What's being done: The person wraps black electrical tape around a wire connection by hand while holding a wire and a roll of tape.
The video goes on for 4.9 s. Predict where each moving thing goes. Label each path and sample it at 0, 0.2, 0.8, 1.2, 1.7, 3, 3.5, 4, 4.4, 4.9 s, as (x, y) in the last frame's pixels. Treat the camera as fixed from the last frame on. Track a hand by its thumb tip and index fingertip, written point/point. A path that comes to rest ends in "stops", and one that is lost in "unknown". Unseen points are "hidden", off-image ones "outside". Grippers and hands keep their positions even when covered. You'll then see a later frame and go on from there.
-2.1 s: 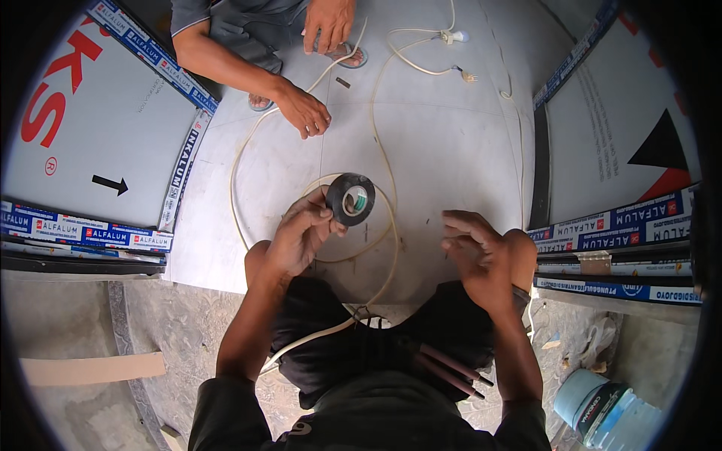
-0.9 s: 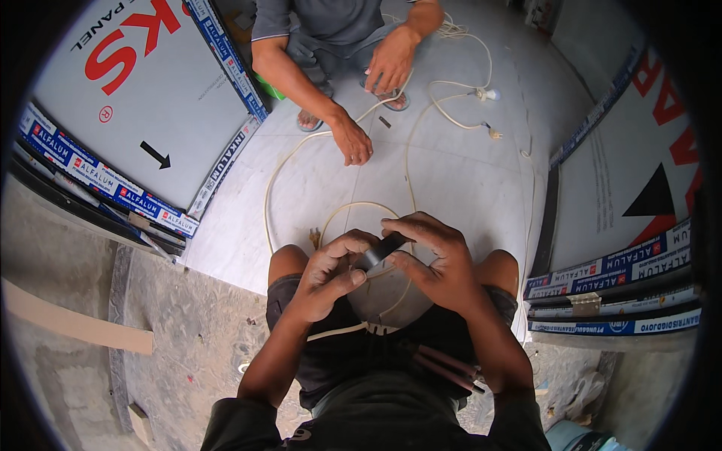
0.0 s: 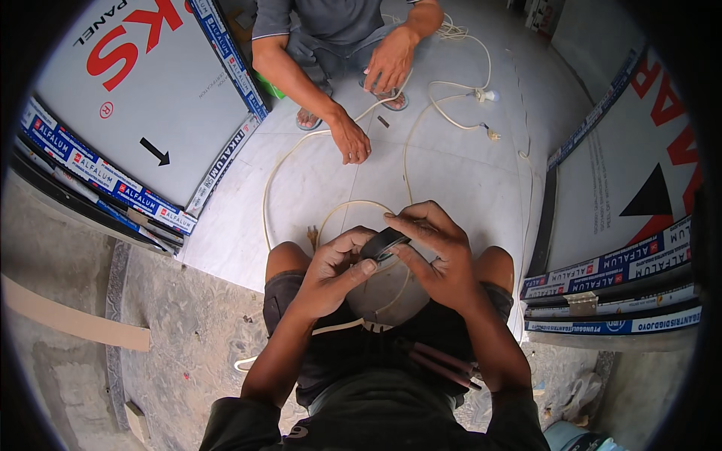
black electrical tape roll: (385, 245) (380, 240) (375, 251) (367, 238) (379, 248) (376, 276) (380, 282) (377, 285) (377, 290) (373, 300)
left hand: (369, 266)/(379, 247) (364, 268)/(376, 245) (356, 260)/(376, 240) (330, 249)/(364, 233) (367, 259)/(371, 227) (364, 242)/(382, 255) (373, 251)/(388, 256) (371, 248)/(380, 243) (375, 251)/(381, 239) (390, 260)/(393, 241)
right hand: (392, 251)/(388, 211) (393, 244)/(394, 209) (393, 259)/(386, 234) (390, 259)/(385, 234) (401, 265)/(397, 258) (378, 288)/(385, 264) (384, 294)/(394, 280) (381, 296)/(389, 279) (388, 302)/(393, 282) (398, 297)/(397, 286)

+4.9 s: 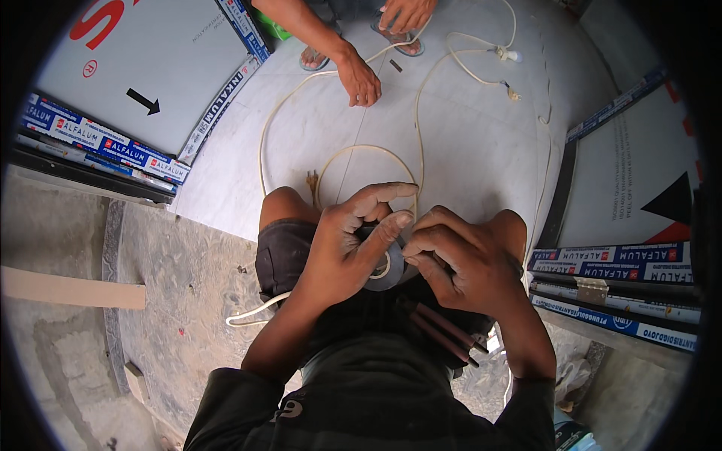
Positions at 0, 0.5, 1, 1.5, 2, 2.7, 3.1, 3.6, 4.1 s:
black electrical tape roll: (381, 262) (362, 232) (370, 234) (365, 227) (372, 232) (375, 249) (374, 245) (364, 284) hidden
white power cable: (370, 285) (370, 285) (370, 285) (370, 285) (370, 285) (370, 285) (370, 285) (369, 277) (357, 275)
left hand: (404, 215)/(410, 192) (356, 177)/(365, 168) (357, 183)/(365, 170) (342, 175)/(366, 177) (349, 184)/(371, 186) (362, 209)/(380, 214) (363, 207)/(381, 212) (370, 282)/(361, 266) (352, 286)/(352, 277)
right hand: (410, 260)/(412, 247) (407, 284)/(418, 274) (367, 270)/(411, 232) (380, 261)/(398, 244) (394, 252)/(394, 244) (393, 249)/(396, 229) (400, 242)/(399, 232) (407, 295)/(407, 285) (362, 286)/(362, 280)

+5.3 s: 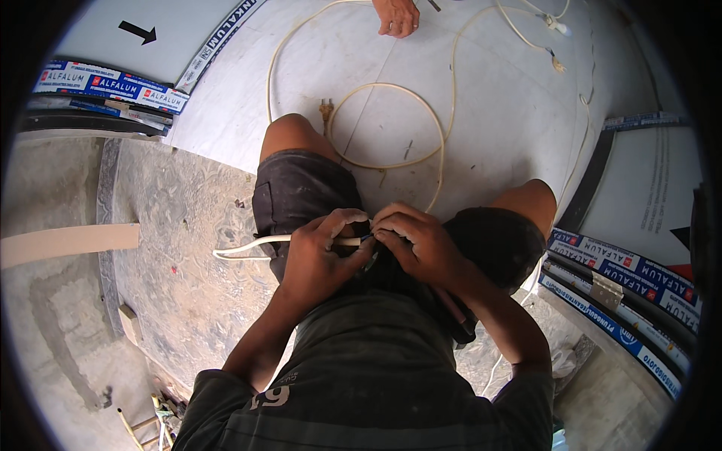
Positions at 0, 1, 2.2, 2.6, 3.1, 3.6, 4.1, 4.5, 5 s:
black electrical tape roll: hidden (329, 218) (363, 229) (352, 199) (366, 212) (373, 208) (369, 205) (378, 206) (378, 256)
white power cable: (371, 237) (317, 196) (365, 221) (363, 213) (369, 224) (377, 232) (371, 233) (360, 240) (363, 232)
red-handled pincers: (447, 302) (464, 195) (476, 175) stops
left hand: (369, 240)/(366, 231) (320, 194)/(313, 195) (352, 222)/(355, 220) (354, 212)/(351, 212) (360, 230)/(361, 218) (374, 240)/(372, 231) (368, 244)/(370, 233) (366, 247)/(355, 237) (360, 234)/(359, 229)
right hand: (378, 235)/(375, 227) (462, 178)/(465, 183) (380, 225)/(383, 212) (371, 219)/(381, 211) (377, 222)/(379, 206) (366, 213)/(379, 204) (365, 212)/(365, 189) (371, 232)/(382, 189) (380, 278)/(393, 246)

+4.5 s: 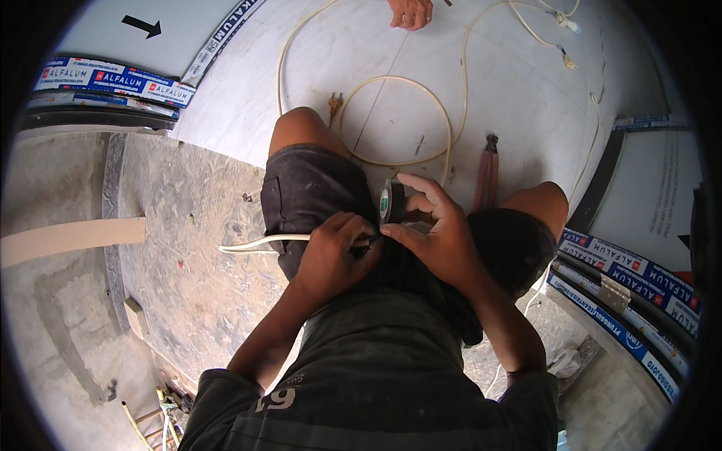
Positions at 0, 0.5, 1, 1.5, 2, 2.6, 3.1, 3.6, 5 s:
black electrical tape roll: (391, 203) (391, 254) (385, 264) (386, 228) (397, 212) (382, 274) (373, 298) (395, 250) (424, 292)
white power cable: (373, 238) (375, 230) (381, 239) (390, 254) (386, 249) (383, 262) (396, 277) (400, 270) (405, 262)
left hand: (378, 245)/(368, 235) (373, 232)/(372, 226) (373, 247)/(371, 238) (378, 261)/(383, 251) (382, 257)/(378, 245) (374, 262)/(383, 253) (389, 270)/(391, 265) (392, 281)/(393, 270) (390, 307)/(418, 301)
right hand: (385, 230)/(396, 186) (392, 277)/(406, 244) (391, 245)/(389, 231) (387, 234)/(397, 249) (390, 220)/(400, 230) (395, 282)/(401, 254) (404, 285)/(388, 289) (414, 277)/(412, 263) (422, 259)/(415, 250)

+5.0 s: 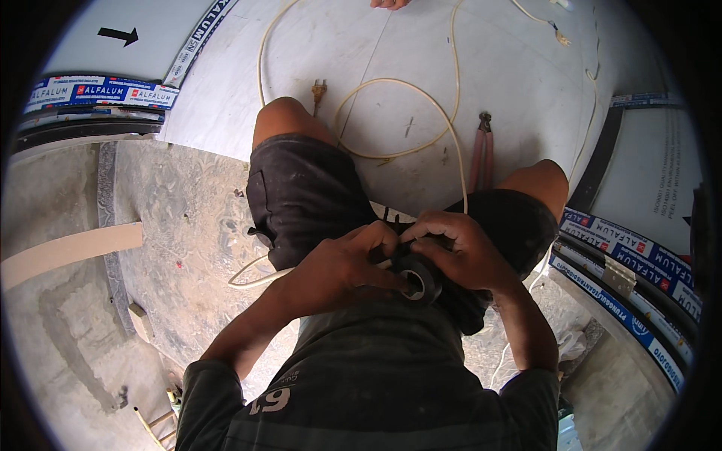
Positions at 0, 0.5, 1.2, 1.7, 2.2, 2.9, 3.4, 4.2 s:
black electrical tape roll: (417, 281) (415, 275) (402, 252) (393, 236) (407, 228) (428, 256) (425, 266) (396, 220)
white power cable: (395, 250) (399, 256) (398, 264) (400, 264) (396, 261) (405, 252) (413, 244) (398, 254)
left hand: (383, 298)/(410, 291) (387, 287)/(390, 275) (396, 242)/(388, 275) (396, 254)/(395, 259) (401, 233)/(398, 248) (409, 274)/(419, 263) (406, 263)/(407, 245) (393, 271)/(387, 257)
right hand: (413, 246)/(405, 236) (407, 256)/(404, 249) (407, 262)/(412, 254) (410, 264)/(419, 254) (409, 261)/(413, 253) (425, 228)/(416, 226) (420, 258)/(417, 241) (412, 247)/(406, 201)

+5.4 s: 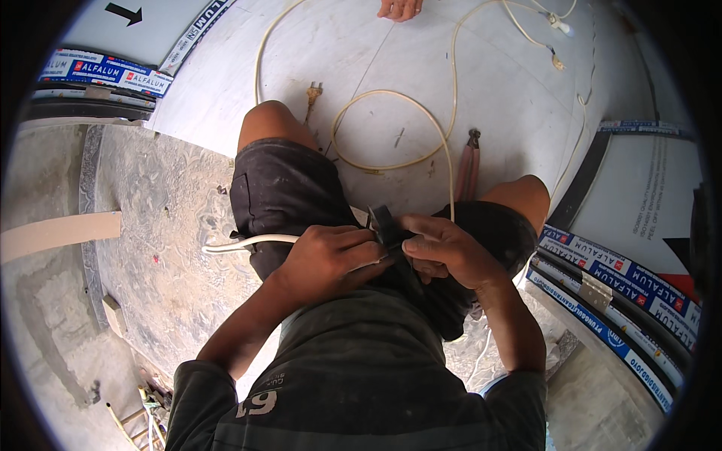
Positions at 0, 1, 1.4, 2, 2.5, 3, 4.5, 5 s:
black electrical tape roll: (385, 229) (391, 233) (406, 227) (390, 254) (388, 233) (411, 213) (396, 231) (399, 207)
white power cable: (391, 254) (393, 253) (384, 246) (388, 243) (391, 254) (390, 251) (400, 255) (401, 238)
left hand: (382, 264)/(381, 250) (387, 265)/(370, 251) (388, 264)/(374, 247) (385, 275)/(356, 263) (387, 264)/(365, 255) (381, 261)/(374, 252) (398, 261)/(370, 260) (406, 236)/(387, 230)
right hand: (403, 240)/(390, 243) (411, 233)/(407, 241) (415, 249)/(394, 227) (423, 273)/(417, 269) (407, 246)/(402, 241) (402, 244)/(381, 222) (416, 232)/(411, 232) (406, 242)/(400, 220)

